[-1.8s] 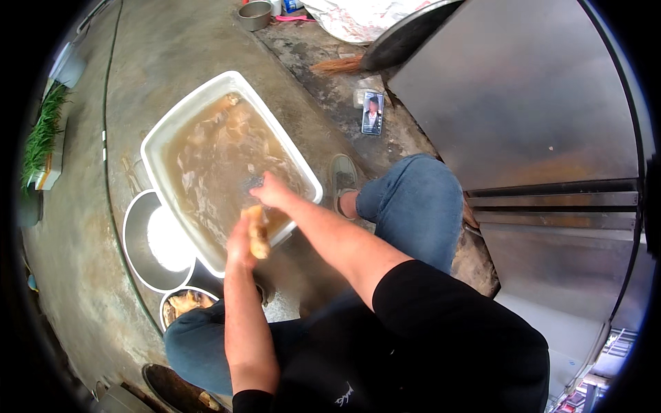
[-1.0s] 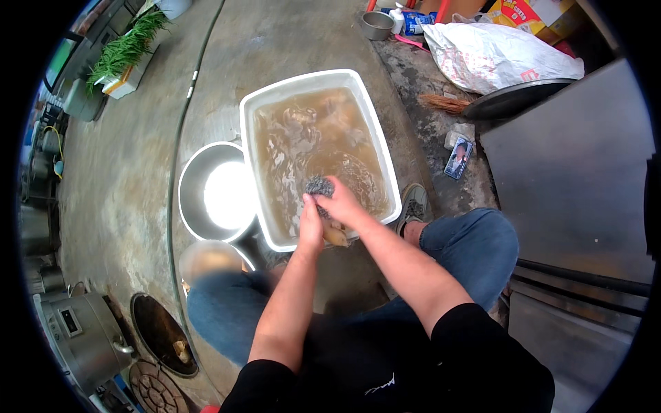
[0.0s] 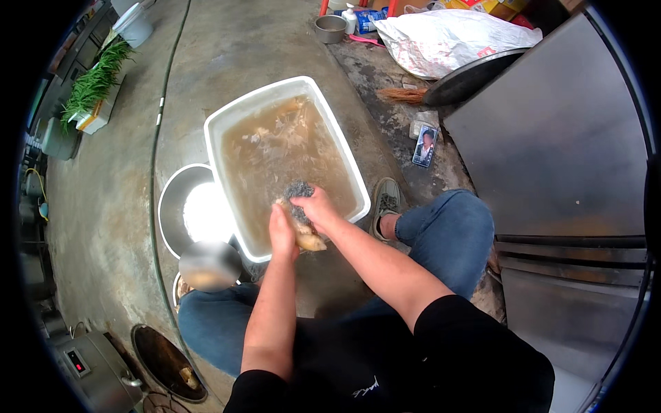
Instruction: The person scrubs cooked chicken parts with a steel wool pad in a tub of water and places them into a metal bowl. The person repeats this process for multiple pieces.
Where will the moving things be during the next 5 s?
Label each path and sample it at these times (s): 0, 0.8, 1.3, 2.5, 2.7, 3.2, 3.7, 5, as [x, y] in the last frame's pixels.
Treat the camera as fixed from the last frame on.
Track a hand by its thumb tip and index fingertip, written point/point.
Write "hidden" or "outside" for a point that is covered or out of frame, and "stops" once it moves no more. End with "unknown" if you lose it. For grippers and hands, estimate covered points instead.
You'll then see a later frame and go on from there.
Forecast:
steel wool pad: [299, 194] [291, 210] [288, 218] [327, 173] [329, 189] [292, 217] [305, 201] [313, 195]
pale yellow chicken piece: [305, 231] [290, 231] [289, 241] [289, 212] [277, 212] [268, 219] [282, 218] [292, 225]
left hand: [278, 204]/[288, 201] [275, 202]/[285, 200] [276, 205]/[287, 207] [281, 201]/[276, 198] [270, 203]/[263, 201] [275, 207]/[275, 206] [275, 205]/[275, 201] [281, 216]/[278, 212]
right hand: [295, 199]/[295, 192] [290, 217]/[296, 208] [288, 227]/[291, 211] [321, 172]/[333, 166] [334, 197]/[337, 180] [296, 223]/[293, 207] [302, 200]/[301, 196] [314, 201]/[324, 192]

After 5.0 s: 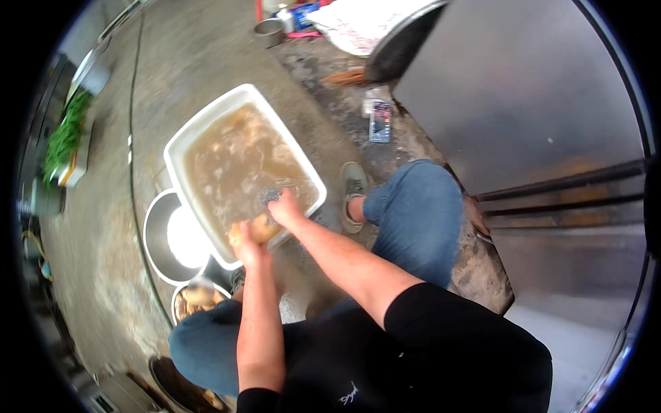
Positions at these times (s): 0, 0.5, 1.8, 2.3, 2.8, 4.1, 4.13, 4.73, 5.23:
steel wool pad: [271, 197] [280, 189] [258, 205] [266, 209] [270, 199] [248, 210] [246, 211] [250, 214] [256, 193]
pale yellow chicken piece: [255, 230] [254, 220] [243, 226] [246, 226] [254, 220] [261, 251] [262, 253] [256, 255] [260, 261]
left hand: [242, 223]/[240, 220] [262, 220]/[254, 211] [265, 235]/[254, 217] [266, 241]/[252, 220] [275, 233]/[245, 215] [261, 236]/[263, 225] [262, 236]/[264, 226] [260, 241]/[265, 231] [269, 241]/[271, 232]
right hand: [272, 202]/[281, 192] [275, 193]/[278, 190] [258, 217]/[255, 201] [262, 220]/[255, 211] [264, 209]/[267, 198] [254, 218]/[245, 203] [254, 217]/[245, 203] [260, 217]/[248, 210] [257, 209]/[255, 200]

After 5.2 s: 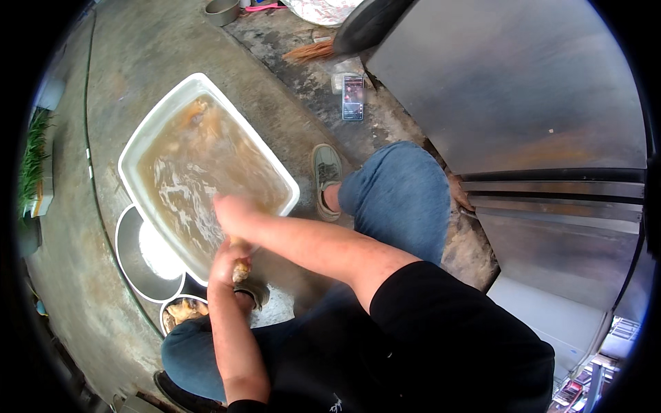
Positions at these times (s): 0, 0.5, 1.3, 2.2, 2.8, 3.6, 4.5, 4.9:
steel wool pad: [221, 200] [225, 175] [262, 204] [253, 209] [254, 211] [248, 208] stops
pale yellow chicken piece: [240, 263] [236, 234] [191, 238] [149, 249] stops
left hand: [244, 250]/[245, 237] [214, 248]/[236, 222] [178, 244]/[181, 244] [211, 225]/[206, 229] [226, 228]/[220, 229] [229, 226]/[231, 229] [220, 226]/[229, 225] [219, 227]/[227, 226]
right hand: [226, 216]/[223, 205] [226, 186]/[211, 172] [270, 206]/[266, 189] [262, 214]/[265, 204] [262, 217]/[264, 205] [261, 211]/[263, 204] [261, 205]/[262, 198] [261, 205]/[262, 199]

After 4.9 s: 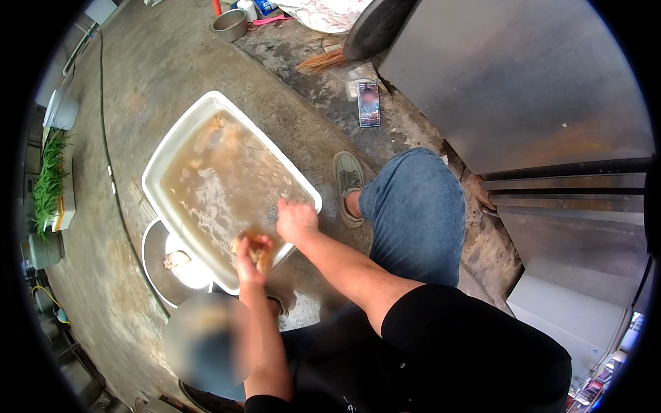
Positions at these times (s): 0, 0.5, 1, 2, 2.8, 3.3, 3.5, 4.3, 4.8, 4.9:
steel wool pad: [276, 216] [273, 215] [274, 216] [276, 193] [232, 237] [238, 227] [234, 234] [236, 237] stops
golden-brown chicken piece: [255, 253] [254, 251] [255, 251] [252, 246] [225, 232] [260, 253] [258, 251] [249, 243] [234, 231] [234, 232]
left hand: [245, 238]/[252, 237] [245, 238]/[252, 236] [245, 238]/[252, 235] [239, 235]/[248, 227] [214, 235]/[228, 226] [223, 232]/[238, 222] [223, 235]/[238, 223] stops
right hand: [285, 215]/[286, 208] [285, 215]/[286, 209] [285, 215]/[286, 209] [283, 202]/[282, 184] [235, 238]/[243, 230] [238, 227]/[243, 219] [239, 237]/[242, 223] [278, 218]/[280, 207] [242, 237]/[246, 231] [241, 240]/[243, 232]

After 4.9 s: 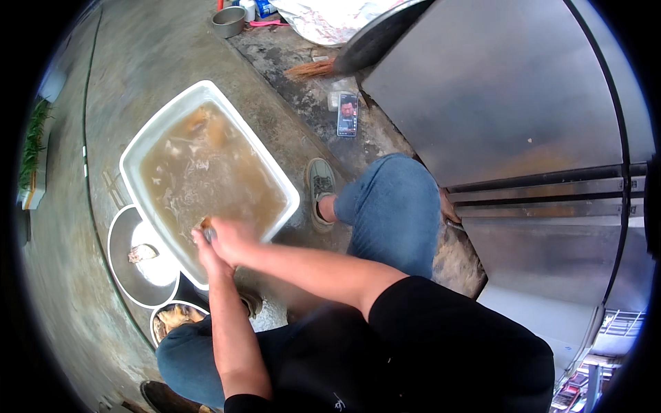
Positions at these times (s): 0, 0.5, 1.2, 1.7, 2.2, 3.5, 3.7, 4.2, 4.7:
steel wool pad: [210, 233] [212, 239] [255, 207] [216, 219] hidden [221, 235] [213, 229] [217, 230] [222, 231]
golden-brown chicken piece: [207, 226] [214, 236] [229, 241] [235, 254] [235, 255] [218, 241] [227, 254] [219, 241] [217, 235]
right hand: [216, 233]/[218, 226] [215, 237]/[218, 229] [255, 212]/[254, 203] [215, 224]/[222, 217] [213, 220]/[220, 216] [221, 235]/[218, 224] [221, 232]/[214, 221] [261, 201]/[256, 193] [222, 228]/[228, 214]

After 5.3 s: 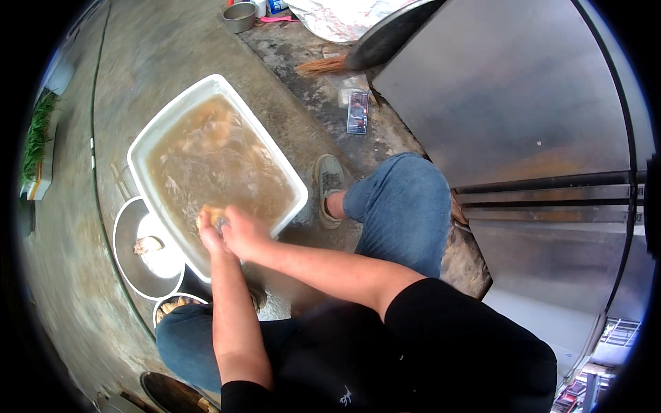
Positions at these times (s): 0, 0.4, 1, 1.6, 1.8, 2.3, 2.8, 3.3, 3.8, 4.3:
steel wool pad: [221, 224] [227, 221] [236, 216] [252, 203] [255, 189] [236, 210] [233, 214] [251, 178] [226, 215] [251, 175]
golden-brown chicken piece: [212, 216] [216, 219] [211, 227] [227, 230] [229, 226] [222, 225] [210, 220] [231, 224] [240, 241] [237, 214]
left hand: [206, 211]/[212, 204] [205, 211]/[211, 205] [195, 218]/[200, 212] [206, 214]/[217, 212] [203, 216]/[216, 212] [200, 217]/[214, 206] [190, 216]/[200, 208] [221, 217]/[227, 204] [196, 217]/[235, 203] [218, 210]/[237, 197]
right hand: [225, 219]/[231, 214] [228, 215]/[234, 210] [240, 220]/[244, 209] [251, 208]/[253, 196] [244, 191]/[249, 181] [230, 215]/[239, 204] [231, 220]/[242, 205] [248, 179]/[250, 171] [233, 229]/[224, 203] [241, 184]/[258, 172]

